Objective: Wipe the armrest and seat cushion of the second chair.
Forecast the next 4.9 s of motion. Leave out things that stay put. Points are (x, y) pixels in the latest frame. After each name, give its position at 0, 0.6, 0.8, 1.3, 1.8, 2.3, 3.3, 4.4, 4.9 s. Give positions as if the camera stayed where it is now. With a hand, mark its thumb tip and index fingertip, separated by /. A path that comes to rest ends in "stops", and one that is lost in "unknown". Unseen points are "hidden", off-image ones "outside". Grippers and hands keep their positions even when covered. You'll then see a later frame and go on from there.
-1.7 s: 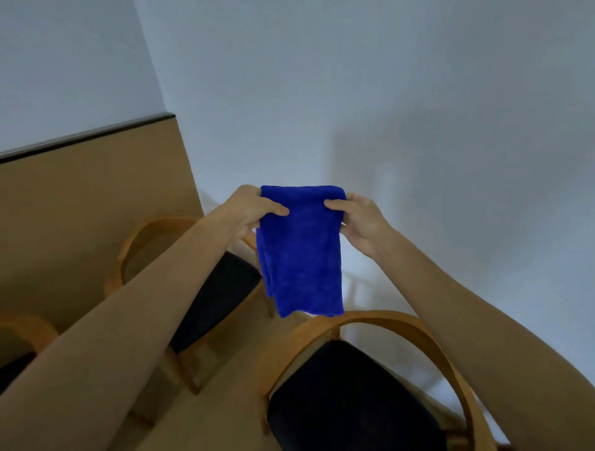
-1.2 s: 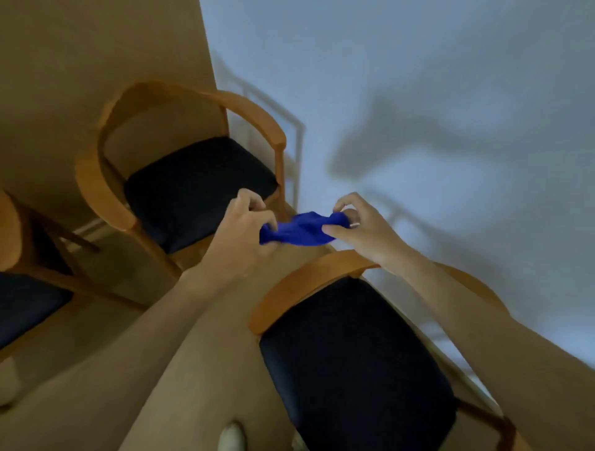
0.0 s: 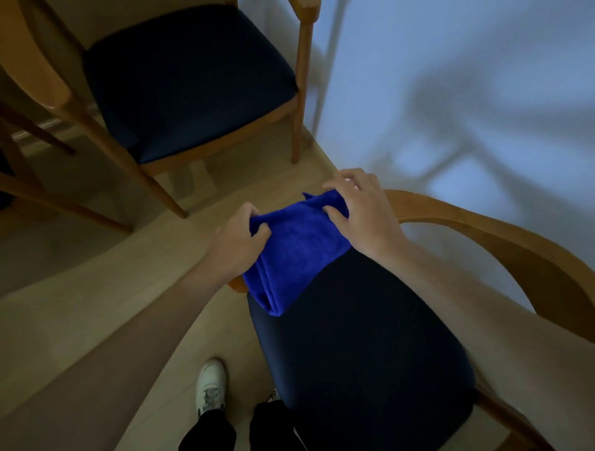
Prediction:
blue cleaning cloth: (296, 251) (265, 264) (322, 234) (275, 243) (312, 229) (276, 238) (397, 209) (510, 268) (491, 239)
left hand: (265, 221)/(264, 224) (261, 295)/(251, 233) (322, 264)/(292, 208) (264, 290)/(234, 257) (305, 249)/(291, 208) (277, 265)/(247, 220) (379, 206)/(382, 189) (487, 265)/(476, 216) (458, 230)/(472, 215)
right hand: (327, 206)/(326, 190) (276, 291)/(239, 232) (325, 265)/(303, 206) (268, 275)/(245, 227) (307, 256)/(303, 199) (276, 267)/(260, 208) (384, 221)/(398, 188) (488, 282)/(533, 270) (464, 251)/(508, 235)

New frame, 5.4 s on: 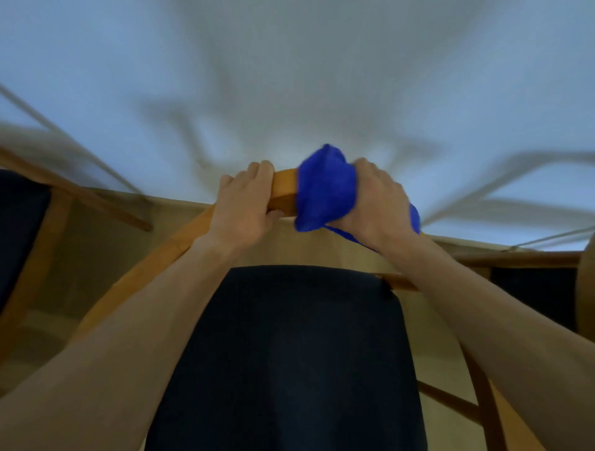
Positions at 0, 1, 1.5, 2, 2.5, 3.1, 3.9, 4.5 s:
blue cleaning cloth: (335, 192) (370, 210) (385, 222) (397, 234) (438, 276) (496, 366) outside outside
left hand: (280, 207)/(272, 181) (284, 214)/(269, 184) (323, 210)/(332, 172) (333, 209)/(332, 172) (383, 234)/(407, 212) (425, 339)/(501, 301) outside outside
right hand: (322, 206)/(344, 181) (360, 232)/(388, 206) (383, 240)/(410, 224) (395, 252)/(423, 232) (427, 295)/(471, 274) (465, 393)/(543, 372) outside outside

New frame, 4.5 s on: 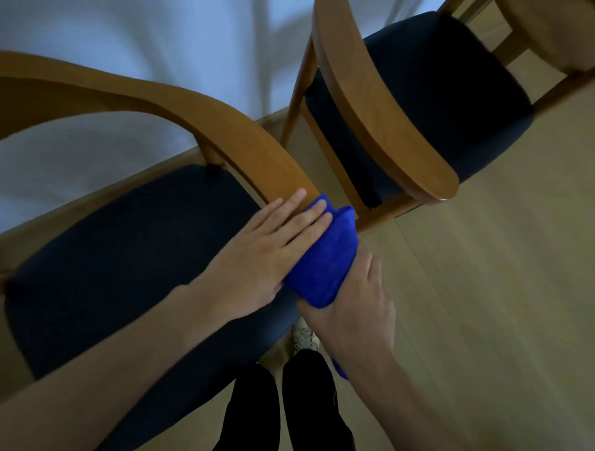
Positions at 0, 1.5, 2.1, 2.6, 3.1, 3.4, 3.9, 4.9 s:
blue cleaning cloth: (325, 260) (176, 112) (96, 99) outside outside outside outside outside
left hand: (284, 278)/(324, 212) (160, 172)/(141, 115) (67, 170)/(35, 115) outside outside outside outside outside
right hand: (297, 296)/(344, 245) (183, 150)/(179, 65) (116, 128)/(87, 50) outside outside outside outside outside

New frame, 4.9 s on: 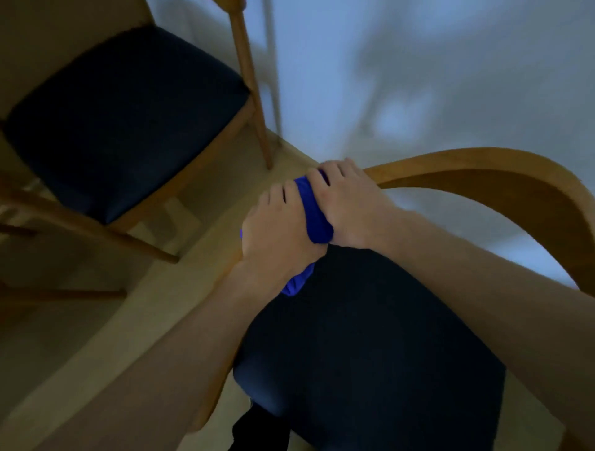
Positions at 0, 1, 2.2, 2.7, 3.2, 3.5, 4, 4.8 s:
blue cleaning cloth: (311, 221) (255, 306) (447, 336) (506, 319) (517, 323) outside (419, 365) (388, 379)
left hand: (327, 231)/(301, 193) (267, 332)/(225, 275) (446, 343)/(447, 299) (477, 291)/(489, 280) (478, 326)/(481, 295) (566, 208)/(558, 199) (385, 429)/(385, 424) (354, 410)/(365, 390)
right hand: (321, 236)/(309, 177) (285, 320)/(252, 259) (460, 368)/(453, 322) (502, 364)/(506, 289) (549, 294)/(545, 279) outside outside/(448, 449) (402, 440)/(398, 411)

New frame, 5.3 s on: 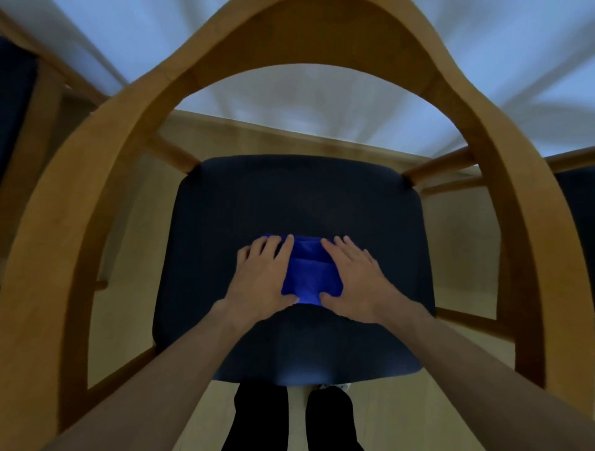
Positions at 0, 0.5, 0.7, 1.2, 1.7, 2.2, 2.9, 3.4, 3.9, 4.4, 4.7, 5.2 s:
blue cleaning cloth: (310, 270) (295, 240) (283, 162) (283, 235) (277, 185) (277, 163) (271, 206) (263, 255) (214, 205) (192, 163) (221, 243) (216, 234)
left hand: (299, 298)/(288, 235) (278, 244)/(277, 201) (260, 160)/(260, 121) (268, 257)/(264, 243) (266, 208)/(266, 180) (263, 186)/(256, 154) (250, 226)/(256, 194) (237, 293)/(248, 252) (196, 221)/(204, 208) (170, 182)/(173, 173) (210, 268)/(198, 230) (201, 260)/(193, 223)
right hand: (317, 294)/(325, 236) (309, 242)/(302, 212) (299, 155)/(282, 125) (296, 246)/(293, 230) (293, 204)/(284, 162) (294, 179)/(288, 154) (288, 216)/(272, 194) (289, 262)/(260, 229) (237, 210)/(216, 179) (209, 164)/(189, 143) (246, 247)/(217, 223) (248, 241)/(219, 210)

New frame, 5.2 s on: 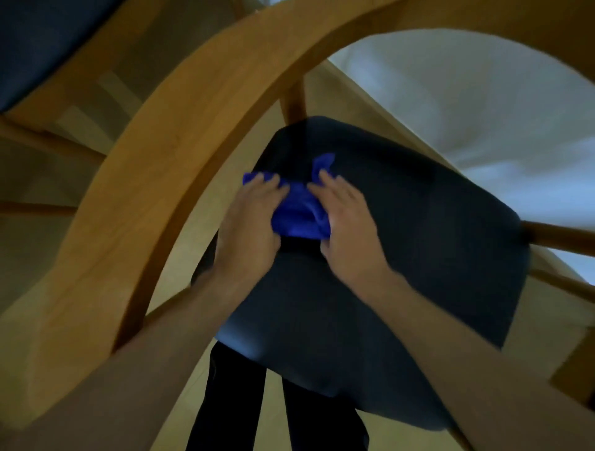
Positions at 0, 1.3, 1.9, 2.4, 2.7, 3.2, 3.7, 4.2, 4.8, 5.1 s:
blue cleaning cloth: (298, 209) (469, 166) (491, 175) (478, 292) (504, 230) (553, 244) (541, 281) (457, 358) (439, 370) (545, 316)
left hand: (270, 227)/(281, 184) (443, 160)/(445, 155) (454, 178)/(477, 149) (452, 279)/(481, 261) (469, 224)/(500, 210) (528, 217)/(547, 211) (506, 261)/(529, 256) (433, 335)/(466, 333) (403, 360)/(440, 350) (520, 305)/(532, 293)
right hand: (327, 234)/(314, 184) (478, 190)/(483, 170) (506, 197)/(504, 165) (478, 306)/(489, 267) (512, 251)/(518, 221) (555, 280)/(571, 248) (548, 301)/(568, 281) (456, 381)/(475, 350) (446, 391)/(462, 358) (559, 326)/(548, 323)

